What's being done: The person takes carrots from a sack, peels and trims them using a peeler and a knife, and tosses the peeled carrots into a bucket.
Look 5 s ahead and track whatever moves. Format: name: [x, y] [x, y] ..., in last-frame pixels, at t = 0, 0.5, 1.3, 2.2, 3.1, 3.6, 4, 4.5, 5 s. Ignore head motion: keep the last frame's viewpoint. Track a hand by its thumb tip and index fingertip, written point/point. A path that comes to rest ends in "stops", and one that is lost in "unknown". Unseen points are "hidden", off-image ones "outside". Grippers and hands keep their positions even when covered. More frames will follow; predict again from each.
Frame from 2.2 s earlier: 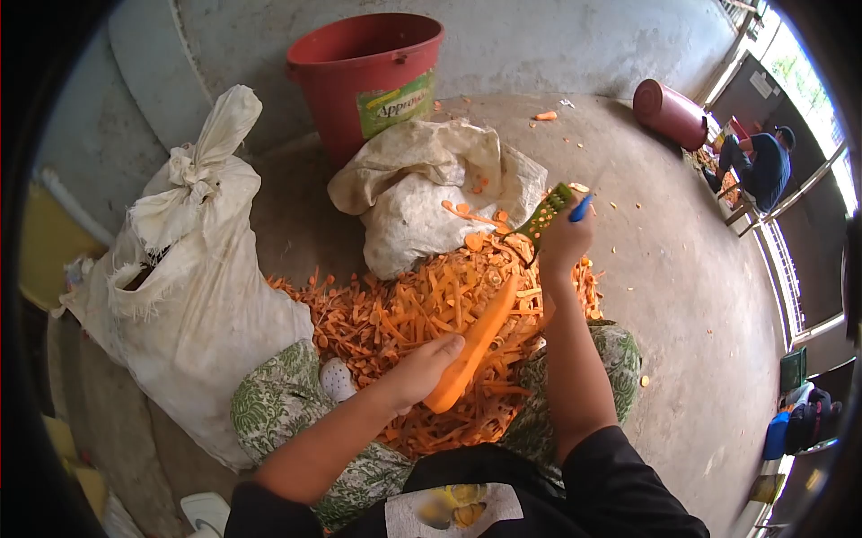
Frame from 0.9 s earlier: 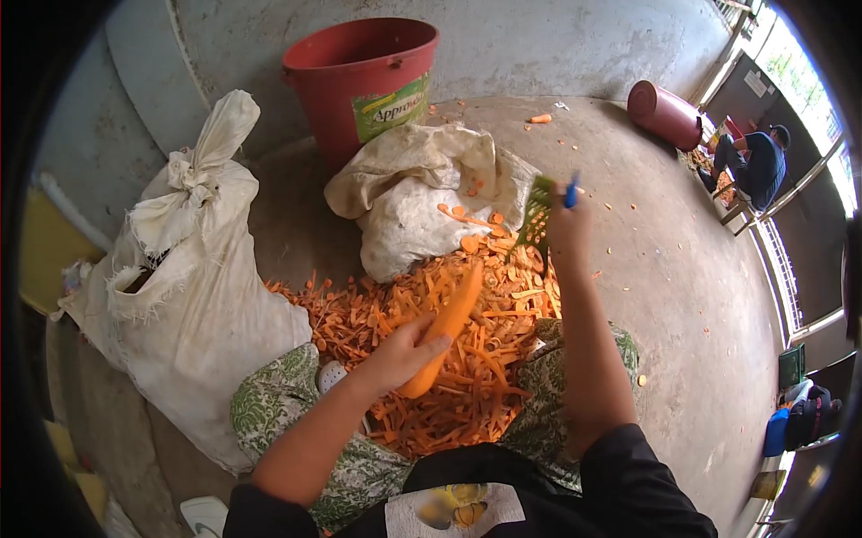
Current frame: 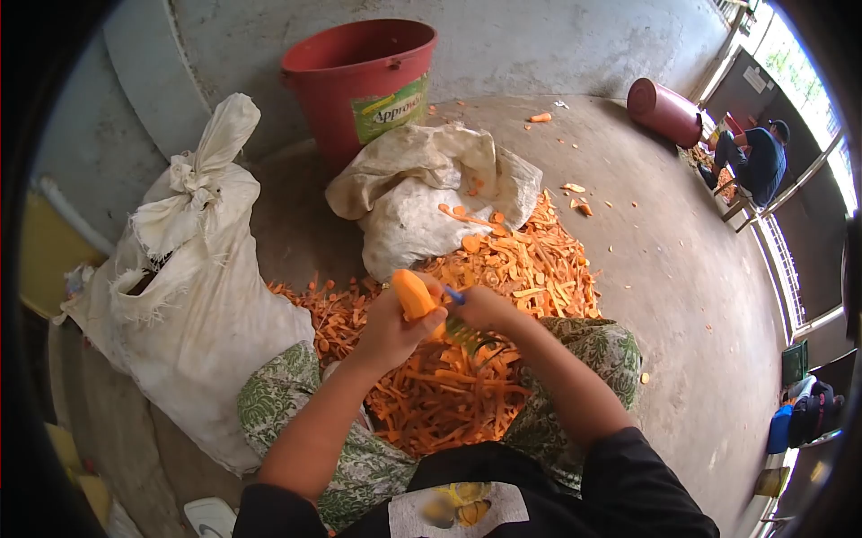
orange carrot: [418, 300] [417, 280] [396, 274] [398, 285] [406, 356] outside hidden hidden hidden
green grater-peeler: [465, 336] [459, 303] [452, 320] [448, 328] [504, 271] [523, 265] [529, 268] [507, 270] [495, 274]
blue-handled knife: [448, 292] [476, 231] [429, 280] [430, 294] [496, 218] [521, 206] [526, 210] [498, 218] [483, 224]
left hand: [444, 311]/[438, 290] [396, 298]/[405, 267] [410, 293]/[404, 265] [411, 302]/[403, 277] [415, 375]/[422, 352] [284, 5]/outside [166, 275]/[165, 282] [191, 279]/[177, 263] [193, 295]/[193, 301]
right hand: [449, 310]/[456, 312] [447, 260]/[436, 258] [457, 294]/[457, 289] [448, 304]/[456, 302] [502, 235]/[512, 242] [523, 227]/[529, 231] [526, 230]/[533, 236] [501, 233]/[511, 238] [491, 242]/[500, 243]

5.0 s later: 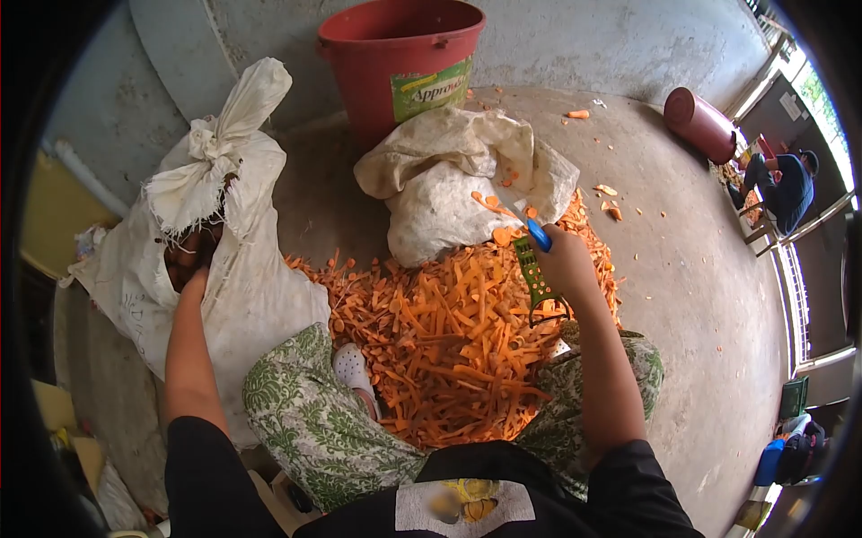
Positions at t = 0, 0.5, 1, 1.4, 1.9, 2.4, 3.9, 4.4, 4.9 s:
orange carrot: hidden hidden hidden [155, 223] [327, 240] [453, 311] [487, 343] [457, 308] [461, 342]
green grater-peeler: [535, 277] [528, 276] [529, 274] [531, 271] [524, 278] [513, 270] [534, 246] [535, 243] [481, 284]
blue-handled knife: [528, 223] [518, 226] [520, 224] [528, 221] [522, 224] [547, 216] [575, 217] [589, 211] [531, 235]
left hand: [207, 265]/[207, 271] [210, 241]/[209, 241] [217, 234]/[215, 231] [125, 212]/[131, 203] [285, 184]/[307, 184] [445, 278]/[472, 292] [480, 311]/[497, 332] [472, 316]/[475, 314] [463, 292]/[485, 302]
right hand: [535, 243]/[543, 245] [526, 245]/[535, 245] [526, 240]/[537, 241] [532, 239]/[540, 240] [525, 244]/[534, 246] [520, 229]/[520, 250] [556, 223]/[560, 232] [571, 205]/[563, 226] [504, 241]/[497, 265]

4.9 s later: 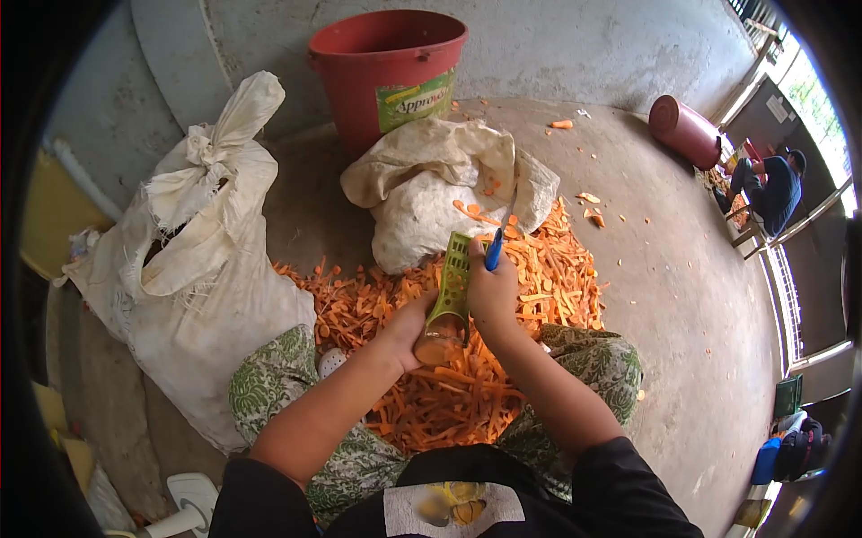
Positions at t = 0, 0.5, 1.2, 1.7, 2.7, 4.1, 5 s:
orange carrot: [436, 339] [443, 340] [450, 320] [427, 303] [440, 334] [438, 346] [433, 340]
green grater-peeler: [453, 282] [451, 289] [538, 230] [478, 263] [444, 291] [443, 296] [442, 289]
blue-handled knife: [500, 235] [499, 239] [588, 210] [535, 222] [483, 245] [496, 252] [496, 241]
left hand: [438, 292]/[458, 301] [444, 298]/[463, 304] [452, 311]/[463, 329] [442, 292]/[447, 298] [440, 294]/[460, 303] [437, 296]/[459, 307] [433, 286]/[457, 300]
right hand: [474, 241]/[468, 264] [470, 244]/[470, 267] [572, 207]/[565, 221] [506, 219]/[500, 238] [465, 248]/[470, 264] [465, 250]/[470, 270] [465, 241]/[462, 258]

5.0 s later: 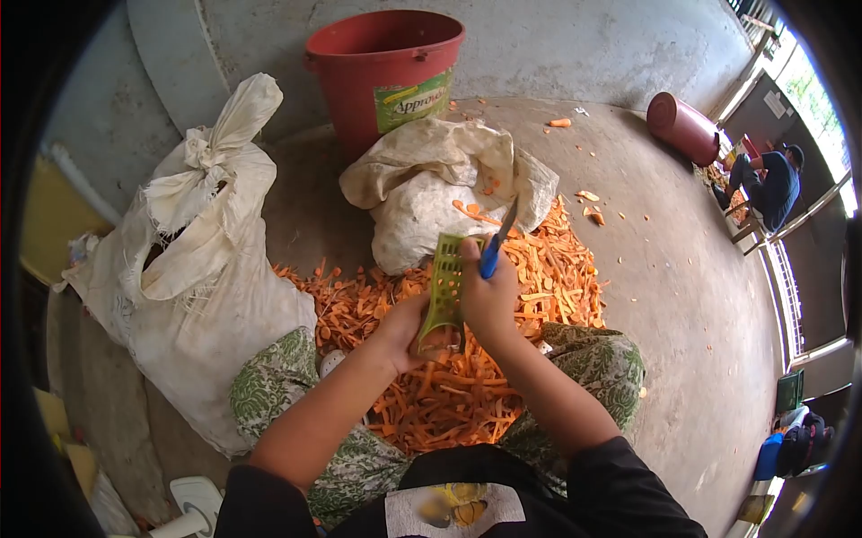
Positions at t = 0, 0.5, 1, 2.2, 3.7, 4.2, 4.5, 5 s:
orange carrot: [435, 340] [443, 343] [452, 325] [473, 340] [464, 344] [437, 310] [443, 341] [460, 334]
green grater-peeler: [443, 289] [447, 296] [549, 228] [554, 228] [519, 240] [480, 267] [450, 294] [529, 233]
blue-handled knife: [497, 241] [489, 254] [604, 210] [600, 210] [564, 214] [541, 228] [503, 245] [578, 210]
left hand: [434, 287]/[459, 300] [446, 296]/[464, 305] [452, 308]/[470, 334] [462, 316]/[477, 340] [458, 314]/[475, 333] [435, 287]/[457, 304] [440, 292]/[462, 302] [453, 314]/[471, 327]
right hand: [466, 241]/[463, 258] [467, 250]/[467, 271] [583, 207]/[571, 221] [587, 205]/[580, 217] [549, 208]/[544, 222] [510, 223]/[500, 245] [473, 248]/[467, 265] [559, 204]/[553, 224]

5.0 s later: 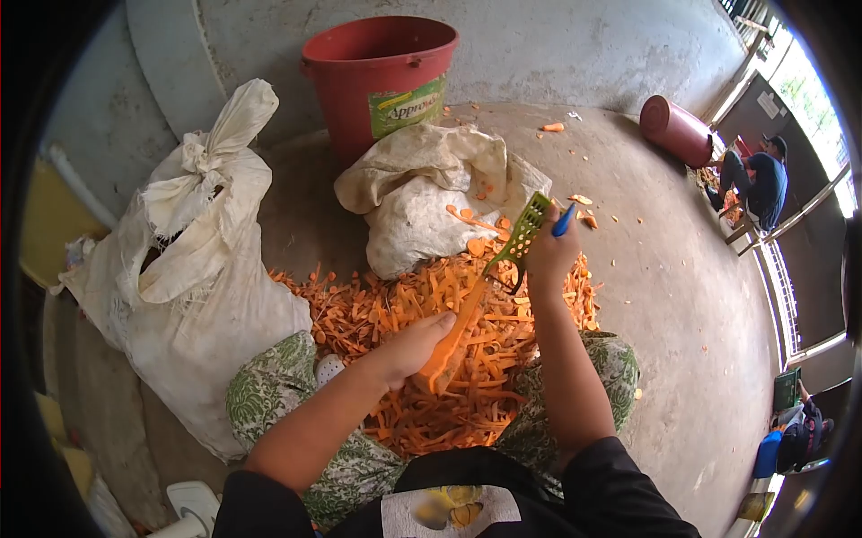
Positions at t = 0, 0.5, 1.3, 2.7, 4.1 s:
orange carrot: [454, 336] [435, 310] [462, 333] [430, 299] [416, 285]
green grater-peeler: [521, 235] [468, 277] [531, 233] [439, 358] [464, 332]
blue-handled knife: [570, 213] [528, 236] [582, 212] hidden [442, 296]
left hand: [446, 316]/[465, 329] [428, 295]/[452, 305] [456, 318]/[476, 331] [452, 305]/[452, 284] [428, 313]/[434, 298]
right hand: [550, 207]/[544, 226] [498, 233]/[487, 253] [564, 206]/[558, 223] [420, 298]/[406, 289] [456, 299]/[469, 292]

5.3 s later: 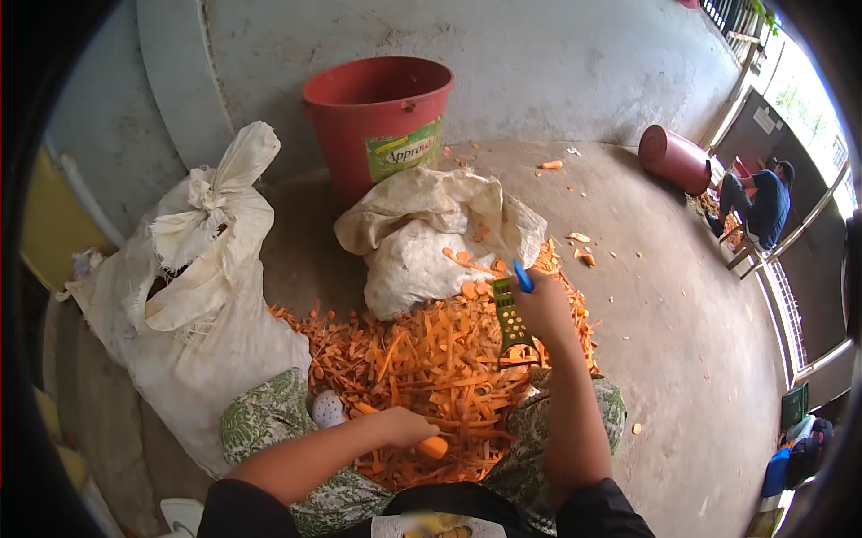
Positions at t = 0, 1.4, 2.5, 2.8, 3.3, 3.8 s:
orange carrot: hidden hidden hidden hidden [228, 220] [369, 302]
green grater-peeler: [510, 320] [519, 317] [504, 324] [509, 326] [492, 323] [480, 325]
blue-handled knife: [517, 266] [528, 263] [502, 275] [507, 276] [500, 269] [492, 274]
left hand: [412, 437]/[422, 428] [180, 306]/[180, 298] [193, 294]/[187, 277] [170, 303]/[166, 301] [196, 254]/[229, 244] [359, 288]/[387, 299]
right hand: [514, 283]/[520, 289] [520, 277]/[528, 287] [503, 291]/[511, 294] [505, 294]/[514, 296] [495, 285]/[504, 290] [482, 287]/[491, 296]

